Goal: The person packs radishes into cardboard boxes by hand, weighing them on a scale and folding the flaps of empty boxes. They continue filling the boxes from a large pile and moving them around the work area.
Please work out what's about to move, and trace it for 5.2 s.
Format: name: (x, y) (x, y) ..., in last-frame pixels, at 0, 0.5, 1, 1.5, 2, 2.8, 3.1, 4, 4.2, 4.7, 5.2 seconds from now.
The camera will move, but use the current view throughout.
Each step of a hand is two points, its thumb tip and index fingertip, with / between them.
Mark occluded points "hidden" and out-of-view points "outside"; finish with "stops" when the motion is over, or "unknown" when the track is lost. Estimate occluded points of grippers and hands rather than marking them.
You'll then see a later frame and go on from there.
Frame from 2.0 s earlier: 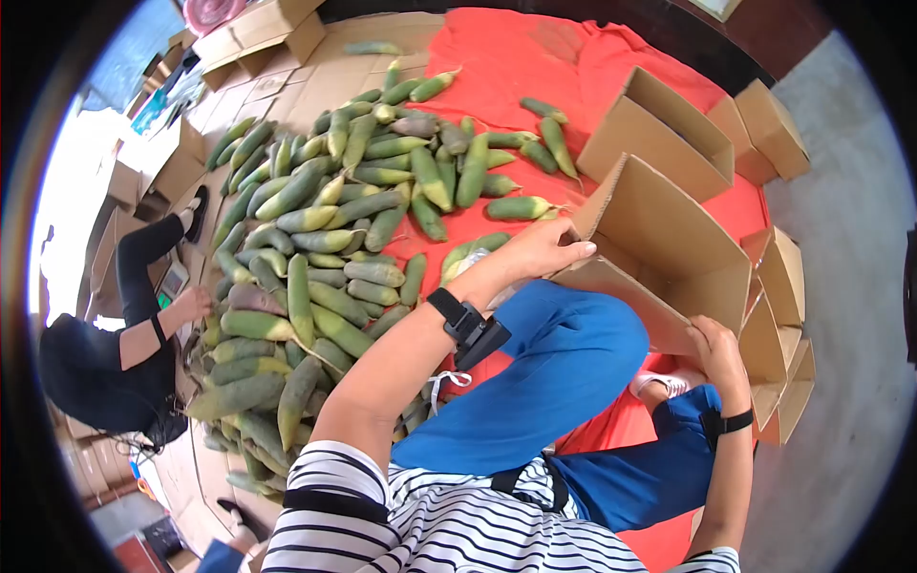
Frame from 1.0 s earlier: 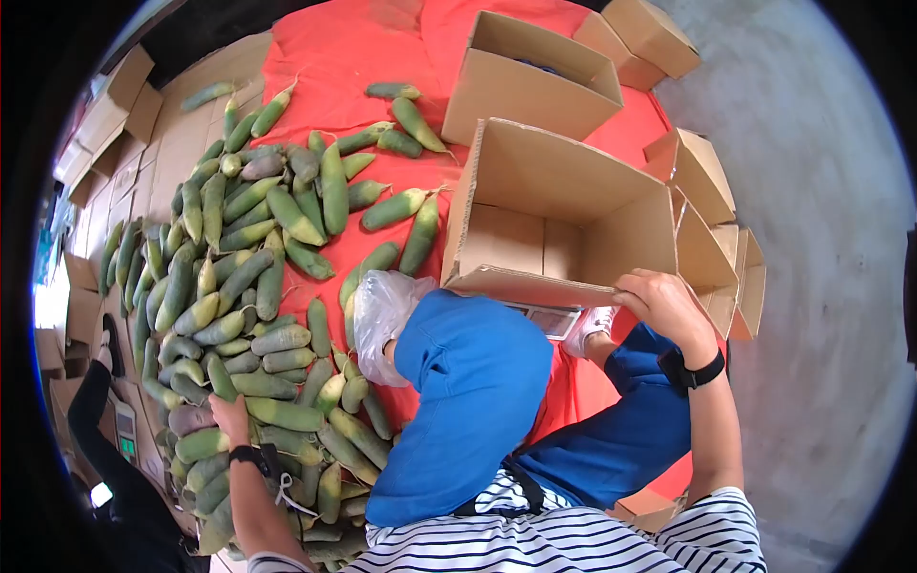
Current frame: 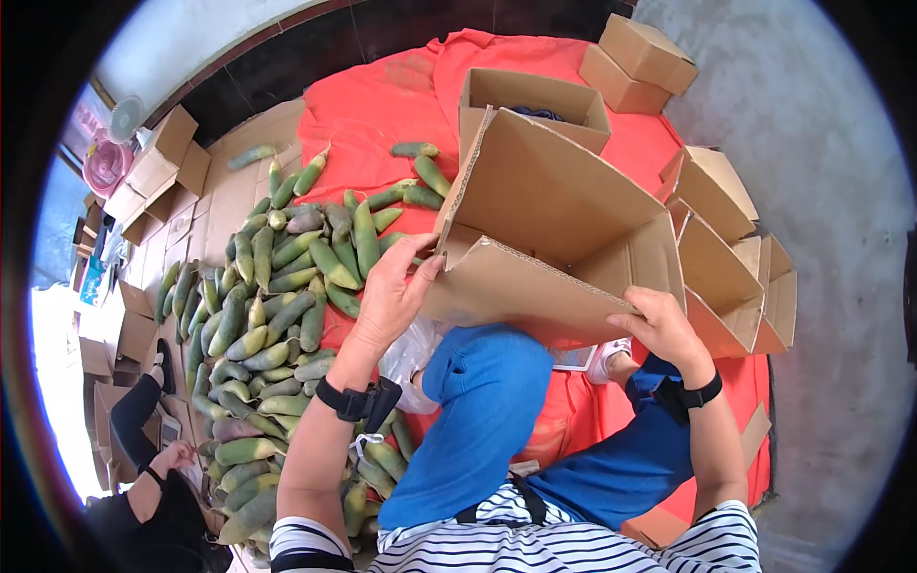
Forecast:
open cardboard box: (552, 236) (555, 240) (560, 245) (567, 246) (571, 244) (561, 236) (553, 232) (521, 226) (518, 223) (510, 225) (373, 259)
left hand: (440, 264)/(436, 237) (410, 266)/(406, 247) (401, 266)/(393, 255) (417, 268)/(409, 256) (438, 309)/(426, 276) (457, 325)/(405, 262) (469, 332)/(414, 267) (461, 318)/(397, 266) (476, 342)/(440, 283) (398, 321)/(377, 289) (300, 365)/(275, 335)
right hand: (612, 319)/(635, 313) (605, 330)/(621, 318) (608, 335)/(618, 320) (612, 331)/(622, 320) (613, 330)/(621, 319) (607, 327)/(616, 313) (617, 331)/(629, 317) (605, 313)/(620, 298) (612, 304)/(634, 295) (605, 309)/(625, 300) (516, 341)/(520, 320)

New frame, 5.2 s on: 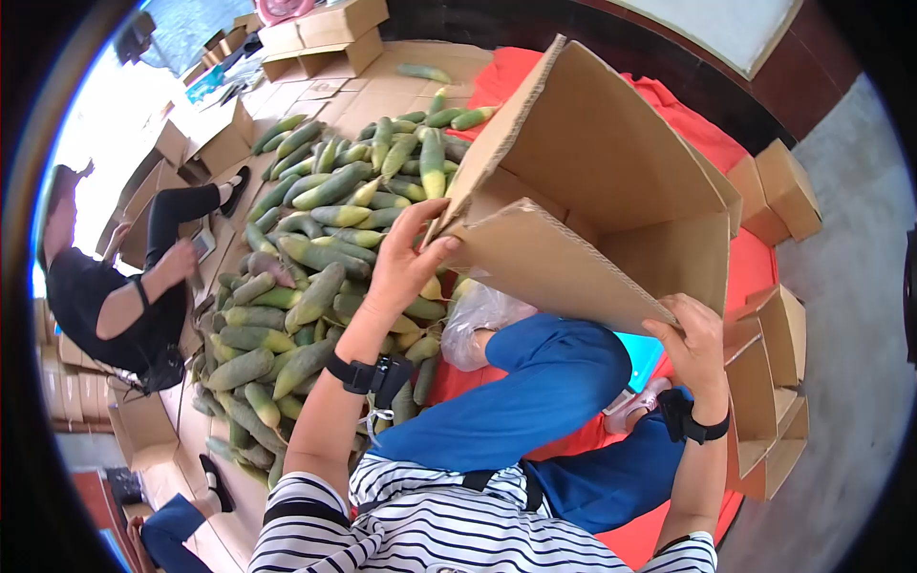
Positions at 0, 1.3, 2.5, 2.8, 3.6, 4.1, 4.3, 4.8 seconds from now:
open cardboard box: (587, 201) (210, 364) (201, 436) (202, 448) hidden hidden hidden hidden
taped open cardboard box: (749, 401) (749, 401) (749, 401) (749, 401) (749, 401) (749, 401) (749, 401) (734, 413)
left hand: (452, 241)/(441, 205) (190, 441)/(191, 437) (293, 430)/(280, 419) (273, 426)/(262, 412) (373, 298)/(362, 269) (529, 283)/(551, 245) (560, 314)/(577, 273) (571, 321)/(587, 275)
right hand: (646, 323)/(656, 309) (233, 416)/(233, 399) (217, 470)/(215, 466) (214, 465)/(198, 452) outside outside (770, 426)/(773, 402) (711, 448)/(718, 448)

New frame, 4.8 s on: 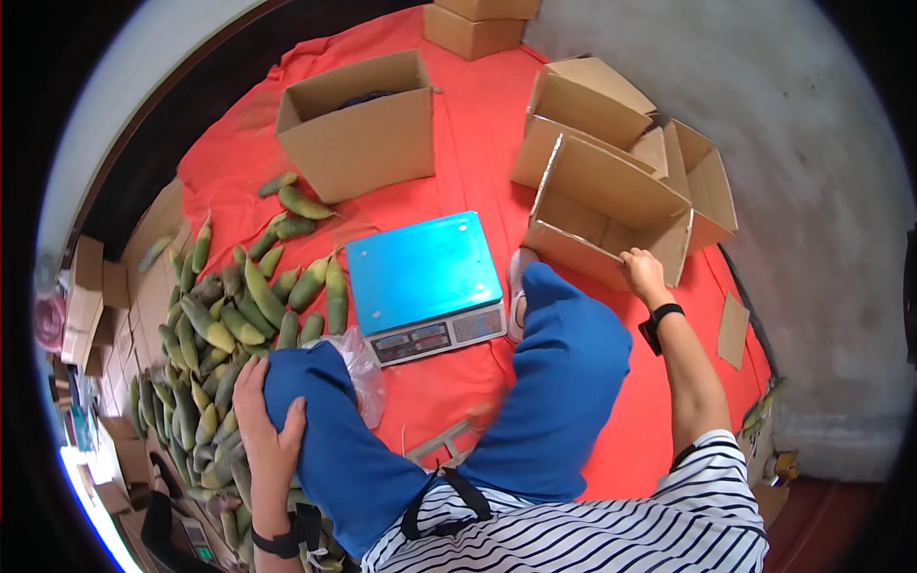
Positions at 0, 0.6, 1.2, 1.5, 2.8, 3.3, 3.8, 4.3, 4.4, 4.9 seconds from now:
taped open cardboard box: (609, 215) (463, 185) (393, 243) (380, 245) (388, 239) (375, 246) (371, 249) (379, 243) stops
grey-green radish: (249, 492) (249, 492) (249, 492) (245, 483) (366, 244) (357, 263) (348, 281) (340, 299) (340, 299) hidden
thick pale green radish: hidden hidden hidden hidden (205, 483) (205, 483) (237, 484) (230, 462) (216, 437) (398, 247)
left hand: (293, 403)/(261, 361) (300, 395)/(265, 357) (286, 428)/(264, 407) (258, 485)/(238, 481) (352, 277)/(338, 229) (286, 444)/(264, 426) (271, 481)/(261, 467) (226, 472)/(202, 457) (202, 461)/(179, 446) (227, 351)/(216, 332)
right hand: (623, 266)/(628, 258) (526, 236)/(526, 216) (454, 286)/(449, 272) (455, 293)/(435, 268) (434, 291)/(436, 282) (429, 292)/(431, 280) (427, 292)/(427, 282) (429, 291)/(435, 280) (430, 291)/(436, 281) (428, 292)/(428, 280)

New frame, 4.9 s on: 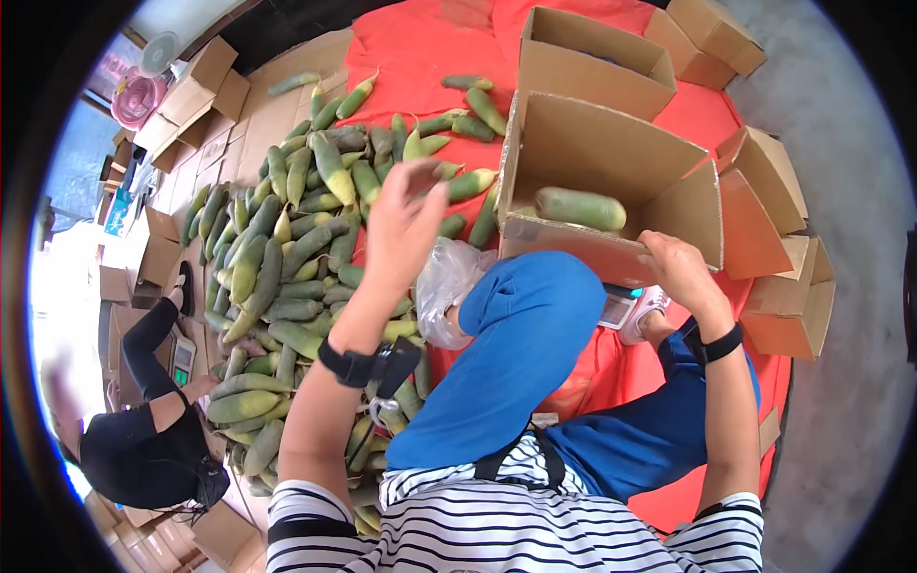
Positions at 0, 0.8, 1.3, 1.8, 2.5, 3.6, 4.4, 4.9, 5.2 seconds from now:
empty cardboard box: hidden (764, 440) (764, 440) (764, 440) (764, 440) (764, 440) (733, 467) (763, 392) (769, 313)
long green radish with yellow tip: (394, 331) (373, 333) (371, 301) (623, 199) hidden hidden hidden hidden hidden
left hand: (439, 192)/(430, 167) (354, 353)/(346, 330) (359, 345)/(349, 339) (540, 208)/(526, 160) (326, 339)/(312, 351) (582, 289)/(611, 237) (542, 305)/(560, 266) (533, 303)/(549, 262) (522, 303)/(536, 258)
right hand: (644, 259)/(647, 249) (641, 250)/(652, 244) (643, 251)/(653, 245) (641, 255)/(652, 248) (637, 254)/(649, 249) (631, 251)/(635, 248) (744, 432)/(754, 446) (739, 401)/(745, 401) (754, 345)/(756, 339)

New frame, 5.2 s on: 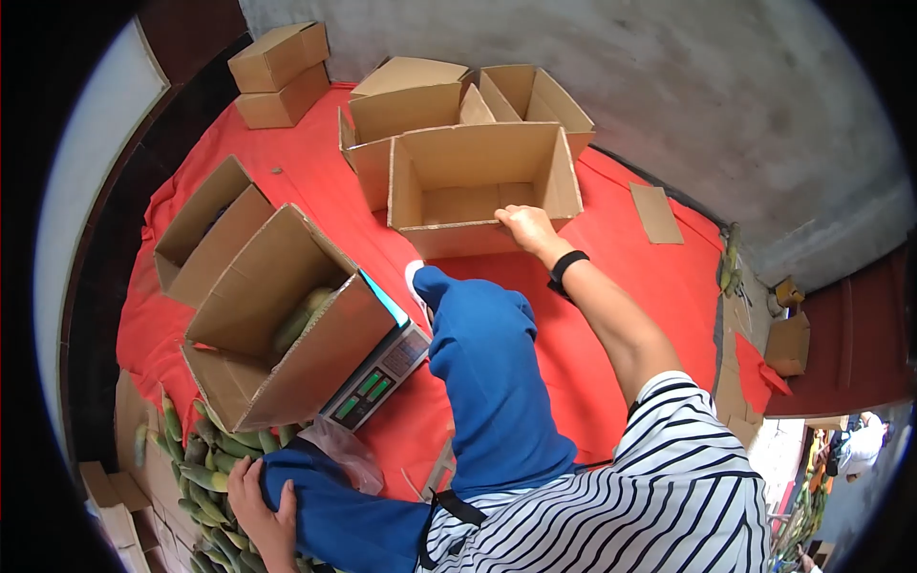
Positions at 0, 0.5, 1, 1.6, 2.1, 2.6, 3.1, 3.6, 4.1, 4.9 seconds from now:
empty cardboard box: (483, 191) (431, 204) stops
dark green radish: hidden hidden hidden outside outside (236, 526) (257, 394) (266, 383) (274, 373) hidden
large green radish: outside outside outside outside outside outside outside outside outside (293, 337)
left hand: (284, 489)/(256, 465) (288, 482)/(256, 460) (284, 524)/(247, 505) (371, 569)/(356, 570) outside (260, 545)/(221, 536) (234, 414)/(207, 398) outside outside (246, 445)/(212, 421)
right hand: (508, 223)/(504, 218) (394, 279)/(397, 272) outside (242, 360)/(254, 353) (266, 386)/(266, 358) (294, 365)/(289, 352) (300, 363)/(295, 352) (294, 378)/(294, 364) (298, 373)/(296, 357) (299, 371)/(301, 360)

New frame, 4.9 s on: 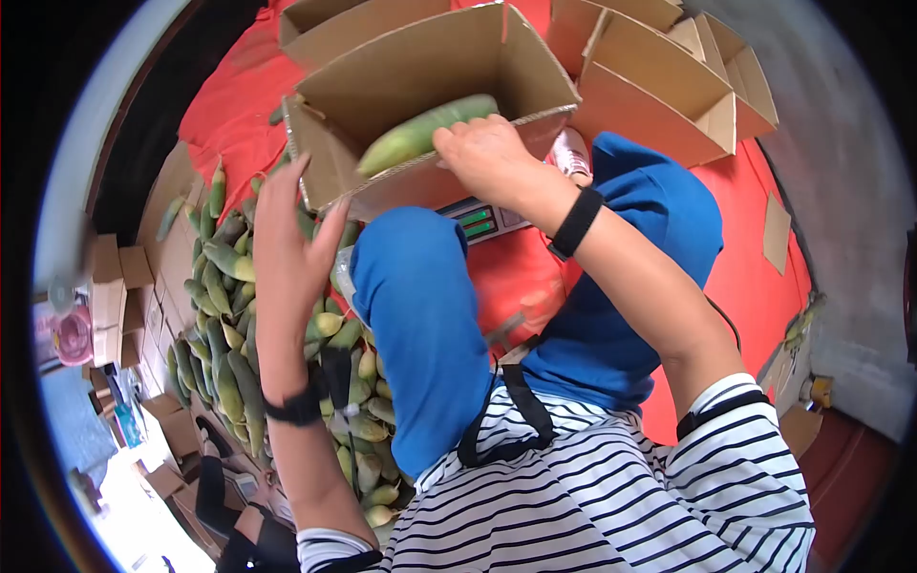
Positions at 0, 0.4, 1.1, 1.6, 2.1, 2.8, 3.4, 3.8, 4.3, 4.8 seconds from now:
taped open cardboard box: (427, 112) (399, 123) (365, 150) (362, 148) (389, 123) (366, 150) (366, 158) (366, 153) (369, 141) (369, 150)
large green radish: (426, 133) (438, 105) stops
green radish with yellow end: (329, 356) (329, 356) (334, 349) (352, 353) (272, 305) (410, 129) hidden hidden hidden hidden
curved pale green radish: hidden hidden (291, 437) (291, 437) (291, 437) (291, 437) (291, 437) (286, 437) (287, 294) (362, 165)
left hand: (341, 212)/(308, 164) (382, 386)/(369, 363) (333, 377)/(309, 363) (349, 383)/(333, 375) (279, 356)/(252, 344) (371, 403)/(352, 394) (336, 428)/(337, 429) (299, 425)/(310, 426) (289, 384)/(302, 368) (336, 345)/(337, 333)

